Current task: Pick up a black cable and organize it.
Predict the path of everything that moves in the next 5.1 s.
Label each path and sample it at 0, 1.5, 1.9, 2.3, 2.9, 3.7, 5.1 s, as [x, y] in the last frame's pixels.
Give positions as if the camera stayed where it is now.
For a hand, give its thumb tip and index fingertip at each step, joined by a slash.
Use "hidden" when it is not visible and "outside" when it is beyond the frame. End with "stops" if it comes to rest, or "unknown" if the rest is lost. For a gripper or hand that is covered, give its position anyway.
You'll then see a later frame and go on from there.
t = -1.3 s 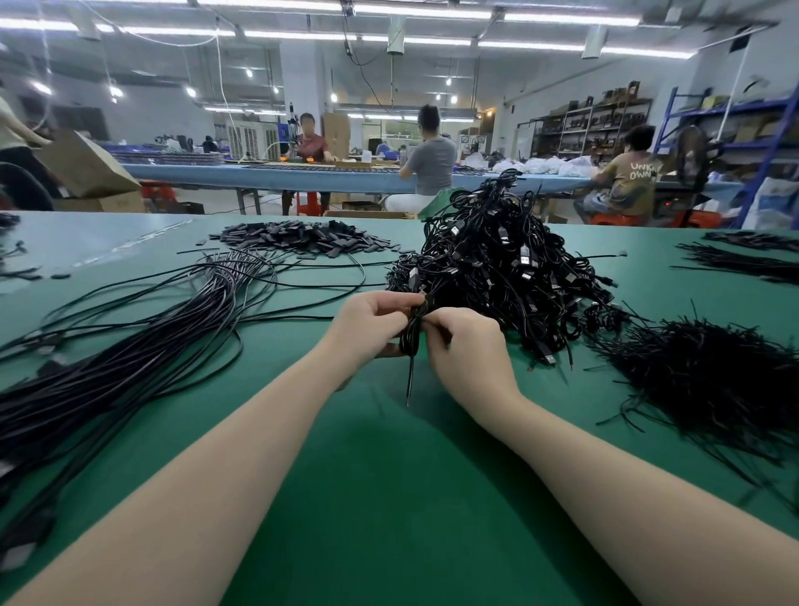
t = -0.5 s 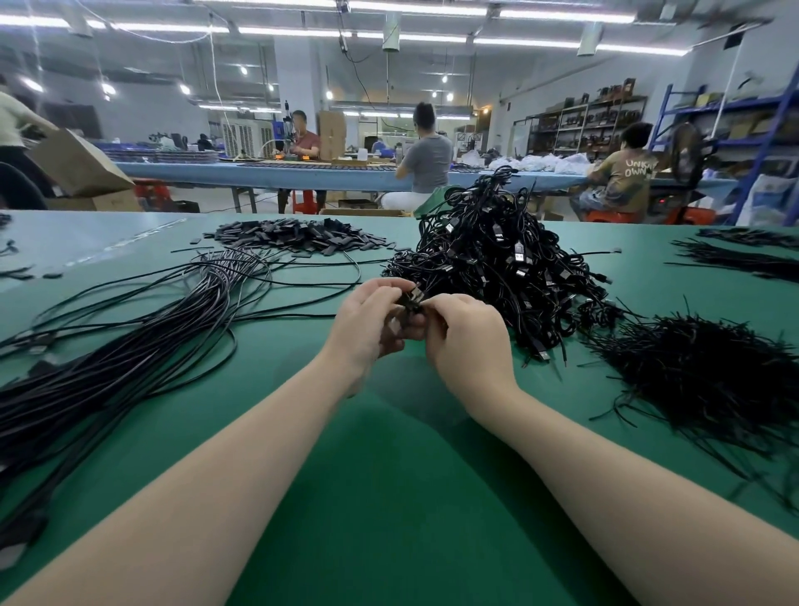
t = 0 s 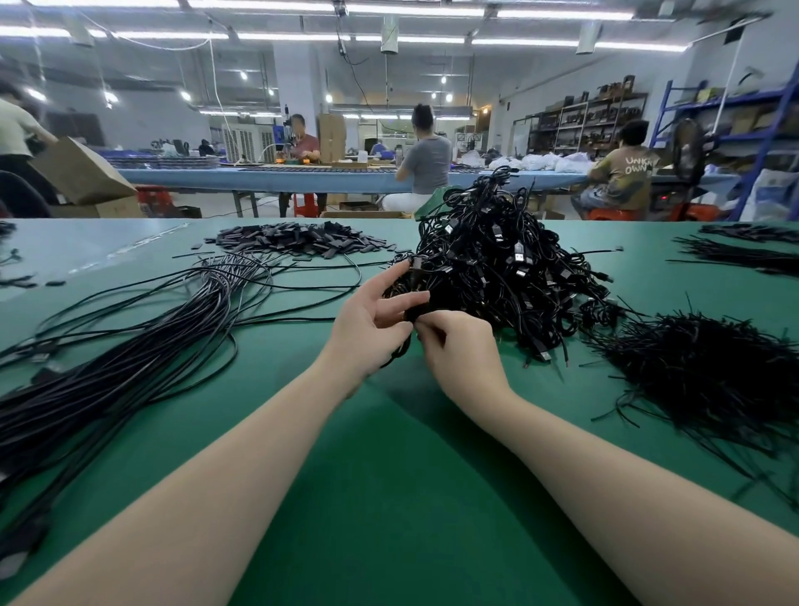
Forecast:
black USB cable: [407, 327] [415, 329] [412, 334] [409, 318] [368, 252] hidden hidden
left hand: [402, 325]/[410, 261] [401, 324]/[373, 254] [404, 336]/[409, 289] [411, 307]/[409, 294] [379, 334]/[395, 330] [172, 319]/[185, 320] unknown
right hand: [422, 321]/[411, 327] [427, 314]/[419, 312] [421, 320]/[411, 317] [426, 311]/[420, 315] [411, 225]/[399, 220] [395, 363]/[396, 357] [398, 343]/[398, 329]

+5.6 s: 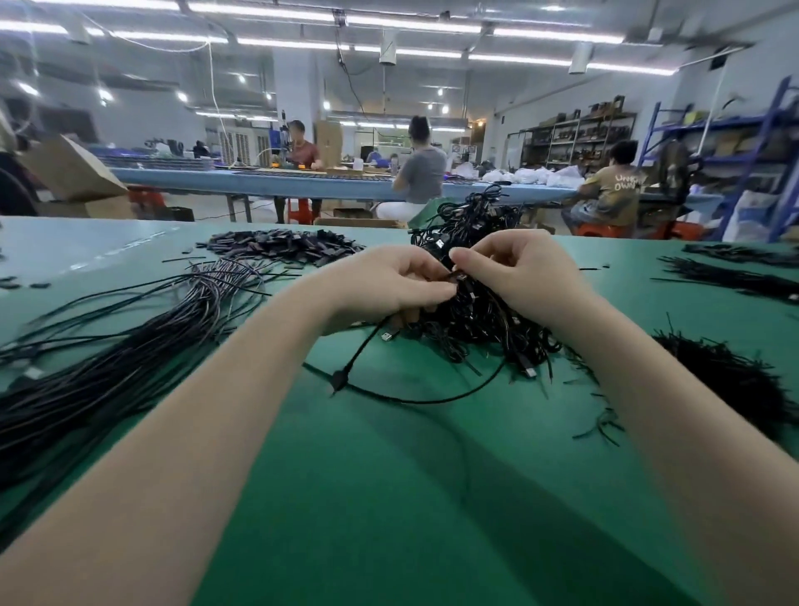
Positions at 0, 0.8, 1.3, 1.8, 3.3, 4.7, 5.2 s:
black USB cable: [431, 400] [376, 503] [350, 235] [363, 214] [393, 275] [444, 366] [434, 354]
left hand: [450, 289]/[448, 294] [347, 163]/[346, 184] [333, 141]/[383, 160] [368, 164]/[402, 191] [395, 223]/[408, 240] [407, 376]/[414, 373] [412, 365]/[404, 380]
right hand: [450, 246]/[462, 273] [364, 328]/[379, 372] [369, 284]/[340, 314] [391, 258]/[366, 269] [402, 280]/[398, 282] [478, 371]/[490, 330] [431, 352]/[433, 338]

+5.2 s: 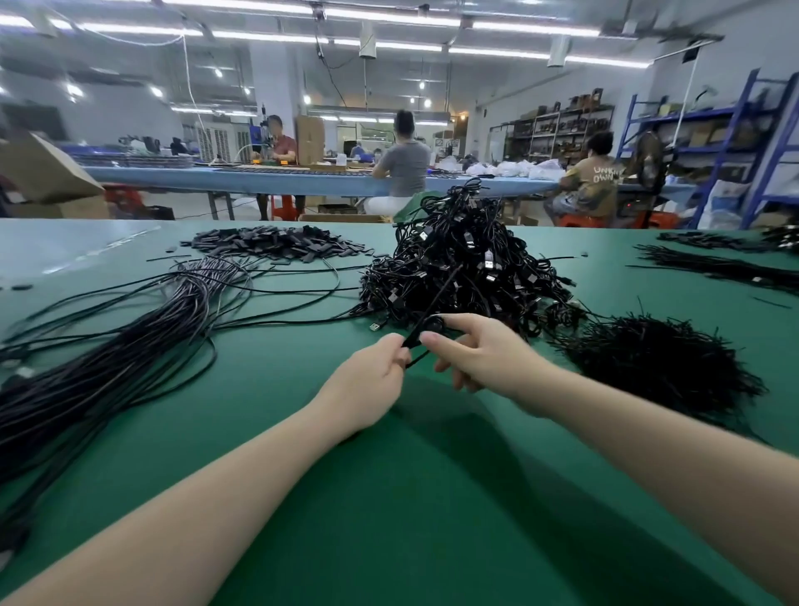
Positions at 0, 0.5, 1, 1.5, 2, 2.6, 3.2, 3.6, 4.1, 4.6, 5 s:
black USB cable: [422, 337] [417, 329] [387, 314] [382, 315] [387, 315] [394, 314] [396, 334] [464, 355] [394, 311] [391, 315] [400, 316]
black twist tie: hidden hidden hidden hidden hidden [413, 313] [379, 327] [445, 342] [395, 329] stops
left hand: [401, 349]/[395, 363] [402, 338]/[387, 358] [377, 323]/[379, 352] [371, 323]/[376, 351] [375, 325]/[379, 352] [384, 324]/[386, 354] [400, 338]/[392, 348] [444, 362]/[426, 370] [383, 313]/[386, 320] [378, 315]/[385, 325] [383, 314]/[387, 332]
right hand: [419, 335]/[421, 322] [413, 318]/[427, 323] [597, 359]/[612, 353] [598, 356]/[621, 347] [600, 346]/[608, 343] [421, 312]/[423, 310] [384, 320]/[386, 322] [449, 341]/[451, 343] [398, 323]/[403, 330] [386, 327]/[385, 333] [398, 331]/[398, 341]

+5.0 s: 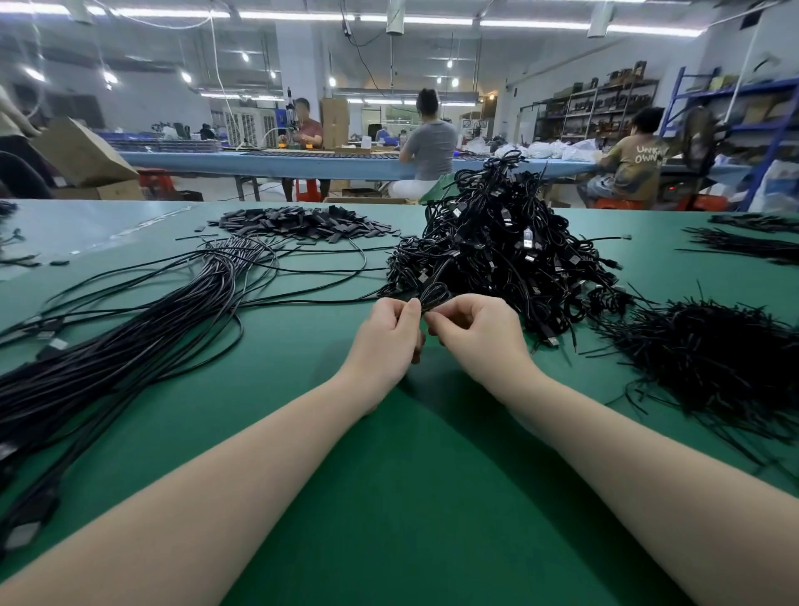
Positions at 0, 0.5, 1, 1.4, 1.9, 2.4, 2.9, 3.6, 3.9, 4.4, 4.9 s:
black USB cable: [431, 299] [445, 306] [432, 310] [413, 326] [421, 327] [426, 321] [429, 298] [420, 318] [427, 321] [405, 272] hidden
black twist tie: [422, 314] [422, 294] [434, 298] [425, 296] [422, 306] [428, 296] [431, 303] [422, 300] [429, 297] hidden hidden
left hand: [413, 296]/[417, 315] [410, 289]/[438, 312] [410, 316]/[439, 287] [419, 286]/[407, 280] [410, 310]/[428, 289] [419, 291]/[408, 278] [424, 304]/[428, 297] [415, 313]/[420, 288] [421, 302]/[415, 316] [404, 294]/[412, 330] [413, 306]/[422, 327]
right hand: [429, 315]/[429, 326] [447, 311]/[436, 308] [451, 302]/[438, 298] [438, 299]/[432, 301] [436, 306]/[423, 303] [446, 299]/[436, 300] [439, 304]/[429, 307] [435, 302]/[427, 304] [443, 296]/[436, 302] [433, 262]/[424, 267] [435, 193]/[428, 184]

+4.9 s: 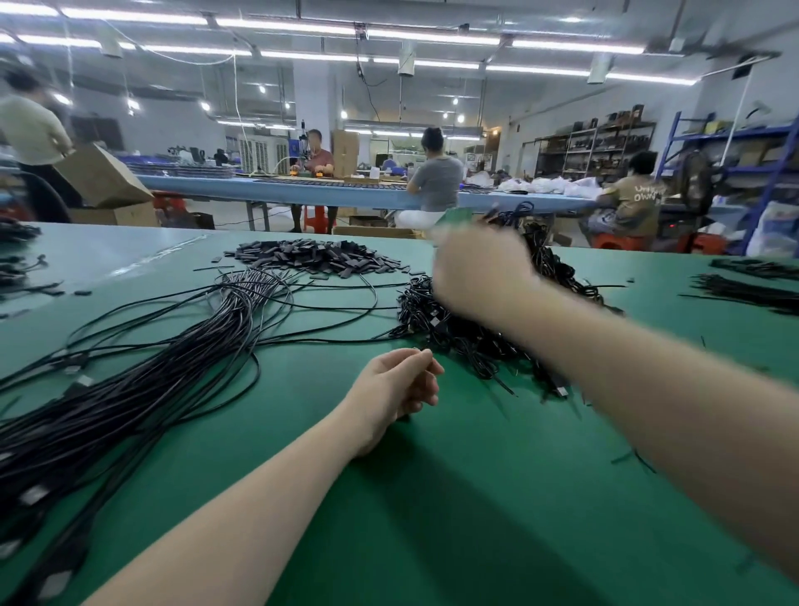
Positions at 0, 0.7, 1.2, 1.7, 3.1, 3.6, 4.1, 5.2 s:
black USB cable: hidden hidden [49, 400] [333, 178] [423, 503] [422, 252] [426, 262] [435, 302]
left hand: [428, 353]/[437, 375] [136, 371]/[126, 371] [34, 391]/[21, 398] [351, 113]/[347, 124] [425, 197]/[418, 225] [397, 160]/[457, 177] [429, 207]/[459, 243] [445, 260]/[463, 269]
right hand: [451, 249]/[445, 239] [419, 391]/[413, 387] [420, 391]/[413, 387] [415, 346]/[432, 300] [440, 325]/[461, 369] [444, 310]/[413, 331] [450, 274]/[436, 302] [460, 294]/[445, 309]

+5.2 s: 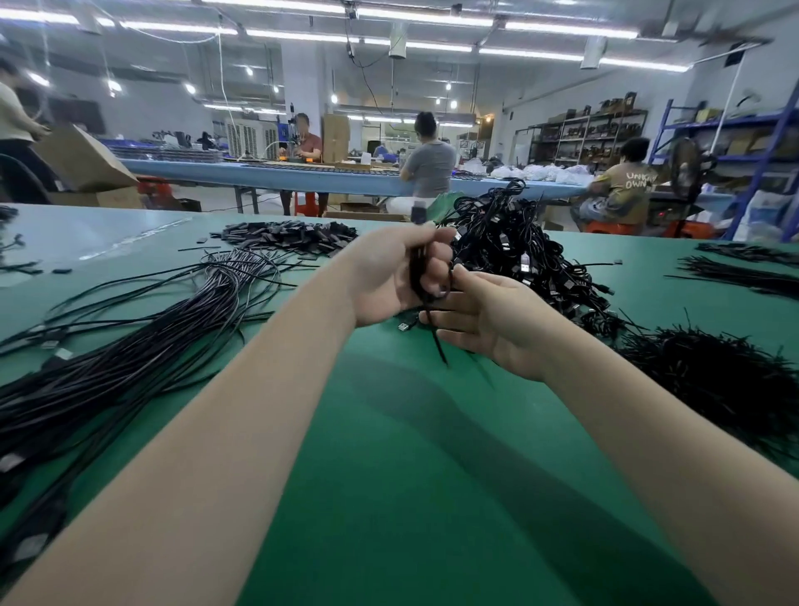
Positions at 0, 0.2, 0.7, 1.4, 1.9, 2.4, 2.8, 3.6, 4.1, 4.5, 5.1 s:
black USB cable: [422, 272] [437, 288] [441, 287] [448, 278] [443, 287] [443, 337] [416, 321] [388, 310] [411, 322] [425, 343] [422, 313]
black twist tie: hidden hidden hidden hidden hidden hidden hidden [379, 266] [417, 328] [411, 332] [424, 333]
left hand: [432, 229]/[449, 237] [445, 246]/[462, 260] [442, 249]/[460, 261] [460, 281]/[471, 302] [424, 321]/[446, 295] [420, 360]/[412, 362] [410, 336]/[400, 363] [391, 323]/[387, 351] [414, 337]/[397, 352] [418, 345]/[405, 344] [416, 325]/[417, 348]
right hand: [447, 264]/[432, 279] [447, 288]/[442, 292] [440, 271]/[421, 296] [451, 311]/[446, 333] [447, 314]/[448, 335] [544, 322]/[545, 307] [674, 346]/[696, 346] [439, 305]/[452, 314] [431, 321]/[438, 330] [416, 320]/[433, 320] [423, 325]/[426, 342]

